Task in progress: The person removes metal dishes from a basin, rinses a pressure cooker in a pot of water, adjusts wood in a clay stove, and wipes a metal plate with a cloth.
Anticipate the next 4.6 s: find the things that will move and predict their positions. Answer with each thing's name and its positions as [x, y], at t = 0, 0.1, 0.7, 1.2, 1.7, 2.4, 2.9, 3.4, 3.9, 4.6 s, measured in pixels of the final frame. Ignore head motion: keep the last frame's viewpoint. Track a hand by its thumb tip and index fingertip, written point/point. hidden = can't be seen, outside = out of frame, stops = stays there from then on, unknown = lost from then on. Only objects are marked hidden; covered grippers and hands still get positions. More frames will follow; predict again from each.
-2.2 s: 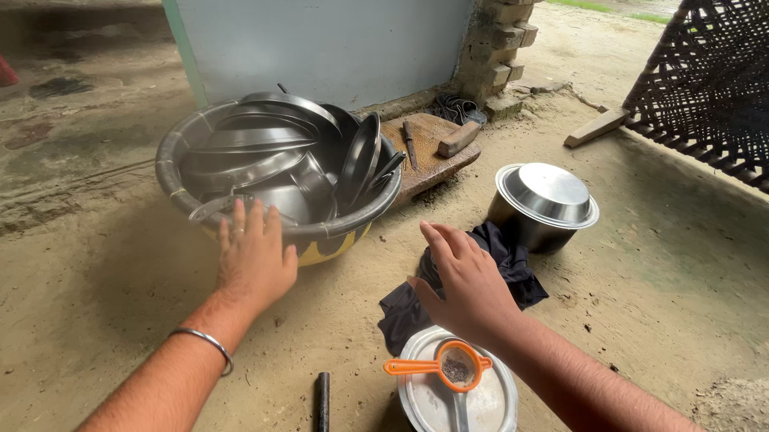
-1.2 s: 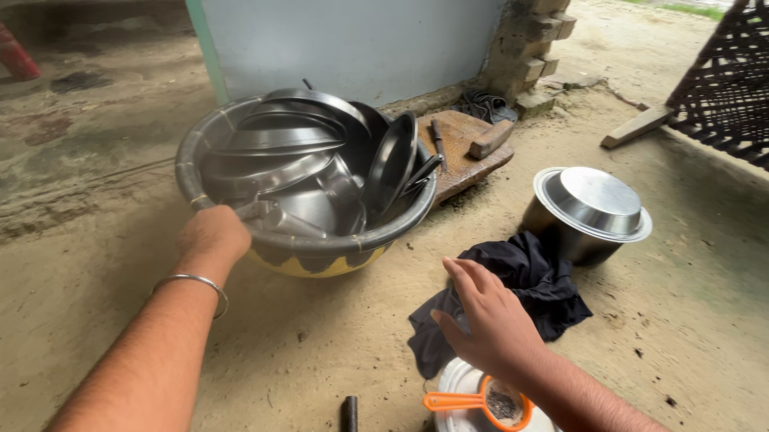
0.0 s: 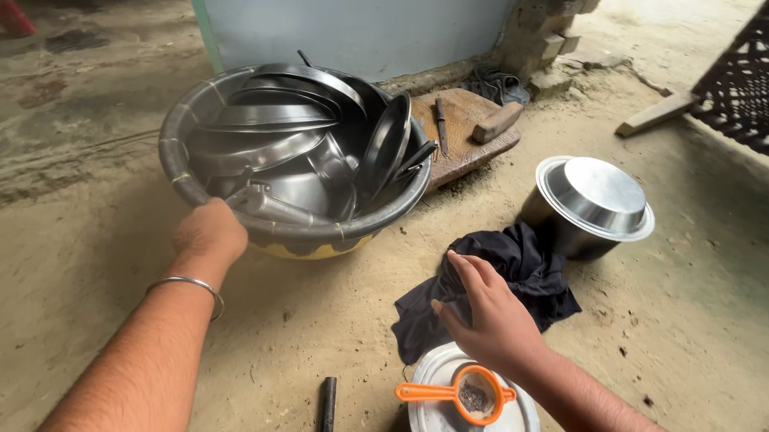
aluminium pressure cooker: [292, 192] [296, 195] [300, 218] [289, 217] [284, 225] [285, 218] [264, 195] [274, 166] [276, 177] [301, 165]
left hand: [230, 224]/[217, 210] [233, 234]/[219, 218] [246, 292]/[224, 262] [261, 328]/[223, 286] [251, 310]/[227, 283] [249, 251]/[256, 286] [242, 209]/[250, 233] [245, 180]/[247, 197] [272, 214]/[281, 253] [264, 219]/[291, 260]
right hand: [439, 310]/[453, 249] [441, 311]/[455, 249] [384, 256]/[397, 181] [326, 220]/[345, 139] [292, 243]/[300, 166] [274, 227]/[300, 190] [280, 194]/[273, 224] [277, 203]/[275, 173] [288, 237]/[283, 176] [309, 223]/[305, 160]

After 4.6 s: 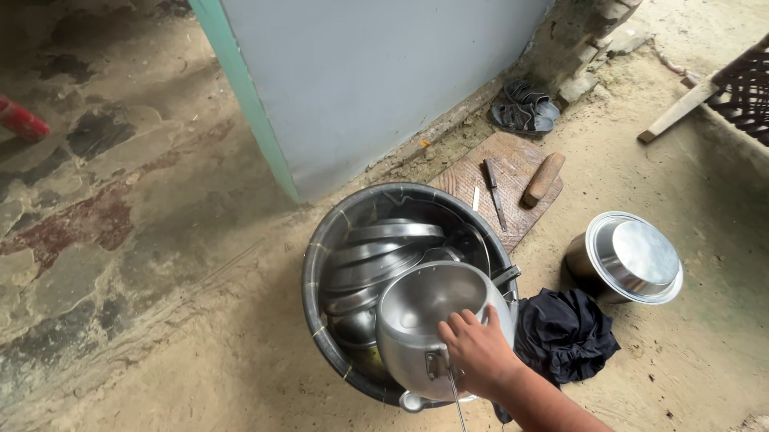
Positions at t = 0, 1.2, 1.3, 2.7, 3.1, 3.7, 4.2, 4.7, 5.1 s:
aluminium pressure cooker: [442, 326] [434, 309] [439, 304] [626, 390] outside outside outside hidden hidden
left hand: [424, 369]/[437, 385] [405, 344]/[401, 350] [406, 337]/[402, 348] [559, 415]/[531, 397] outside outside outside unknown
right hand: [466, 388]/[450, 332] [466, 401]/[460, 358] [472, 404]/[466, 353] outside outside outside unknown

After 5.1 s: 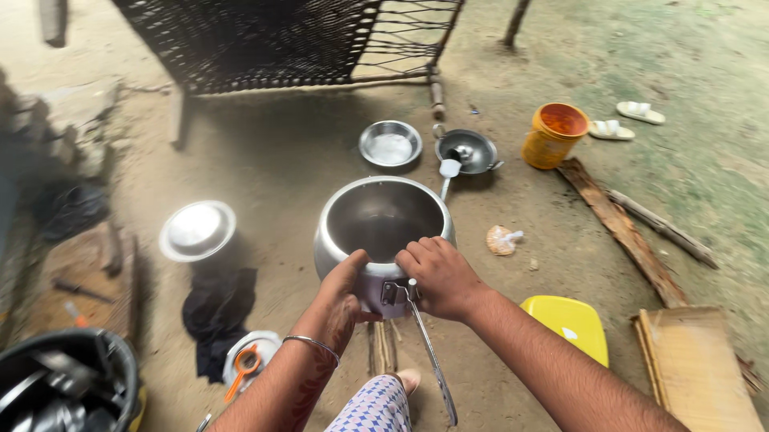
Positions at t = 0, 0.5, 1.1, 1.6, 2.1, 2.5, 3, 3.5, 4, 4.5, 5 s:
aluminium pressure cooker: [384, 240] [483, 186] [538, 145] [546, 130] [536, 115] [544, 103] [544, 142] [518, 174] [515, 197] [508, 195] [506, 196]
left hand: [364, 250]/[381, 262] [457, 200]/[465, 214] [515, 157]/[519, 173] [526, 143]/[531, 157] [518, 133]/[512, 148] [532, 118]/[527, 131] [530, 171]/[528, 180] [509, 188]/[499, 200] [503, 199]/[490, 205] [493, 196]/[480, 201] [457, 157]/[459, 154]
right hand: [416, 292]/[405, 264] [518, 231]/[506, 205] [577, 179]/[568, 151] [584, 160]/[579, 135] [575, 133]/[568, 112] [576, 123]/[573, 106] [585, 147]/[580, 136] [543, 193]/[536, 183] [516, 221]/[515, 212] [504, 218]/[504, 207] [501, 210]/[500, 210]

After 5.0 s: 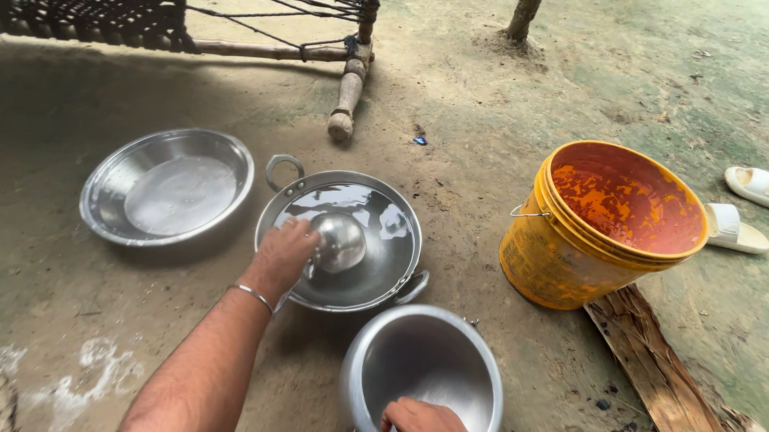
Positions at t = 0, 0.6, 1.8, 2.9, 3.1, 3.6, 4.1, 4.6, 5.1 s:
aluminium pressure cooker: [423, 374] [424, 366] [414, 394] [417, 388] [418, 387] [417, 388] [422, 393] [399, 393] [401, 392]
small round steel pot (lota): [335, 241] [338, 241] [403, 304] [339, 241] [343, 254] [332, 254] [327, 234] stops
left hand: [308, 247]/[314, 242] [331, 226]/[330, 228] [391, 279]/[395, 264] [321, 238]/[314, 249] [321, 248]/[317, 252] [342, 266]/[330, 268] outside outside outside
right hand: [394, 429]/[393, 427] [417, 406]/[423, 409] [428, 377]/[429, 383] outside outside outside outside [429, 381]/[430, 372] [408, 396]/[412, 394]

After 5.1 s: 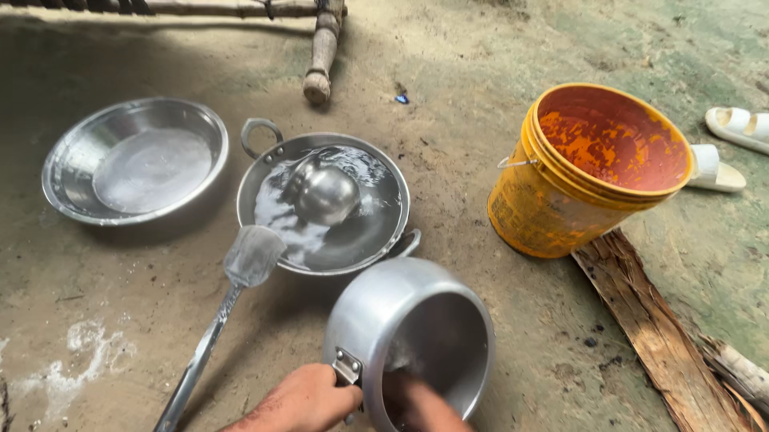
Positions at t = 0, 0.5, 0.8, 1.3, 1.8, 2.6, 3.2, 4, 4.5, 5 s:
aluminium pressure cooker: [410, 343] [414, 339] [412, 340] [411, 336] [415, 335] [410, 340] [390, 306] [275, 220] [259, 202] [181, 141]
left hand: [355, 395]/[335, 406] [361, 384]/[341, 395] [359, 384]/[340, 394] [358, 378]/[341, 390] [364, 376]/[346, 387] [357, 378]/[339, 390] [356, 374]/[345, 399] [308, 284]/[297, 314] [292, 248]/[287, 280] [205, 175]/[211, 209]
right hand: [415, 349]/[419, 348] [424, 292]/[415, 298] [415, 334]/[399, 340] [401, 368]/[407, 371] [388, 330]/[375, 329] [427, 272]/[392, 265] [364, 221]/[342, 233] [213, 131]/[209, 152] [197, 120]/[201, 126] [132, 67]/[134, 79]

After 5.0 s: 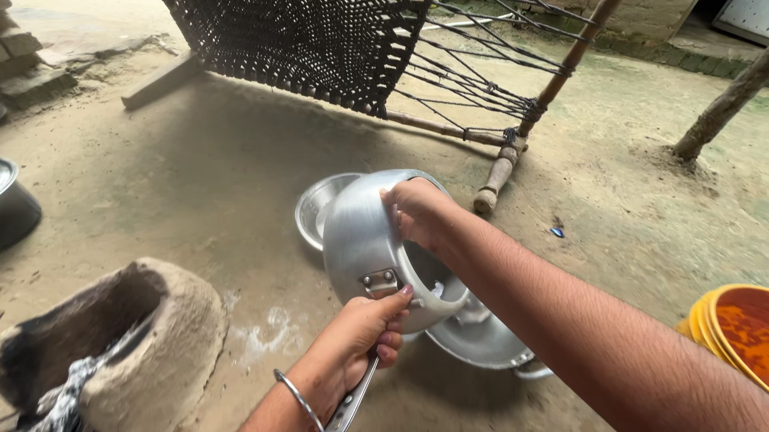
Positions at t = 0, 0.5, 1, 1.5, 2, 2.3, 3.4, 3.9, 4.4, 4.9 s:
aluminium pressure cooker: [395, 252] [364, 186] [340, 183] [336, 180] [353, 178] [355, 178] [351, 297] outside outside outside
left hand: [409, 289]/[401, 313] [388, 227]/[382, 246] [364, 237]/[349, 244] [342, 242]/[326, 244] [330, 243]/[320, 238] [330, 241]/[321, 233] [330, 374]/[324, 394] outside outside outside
right hand: [383, 192]/[377, 195] [365, 157]/[365, 158] [381, 155]/[364, 164] [390, 184]/[370, 182] [399, 210]/[384, 198] [401, 212]/[386, 198] [362, 228]/[340, 248] [471, 346]/[445, 357] outside outside

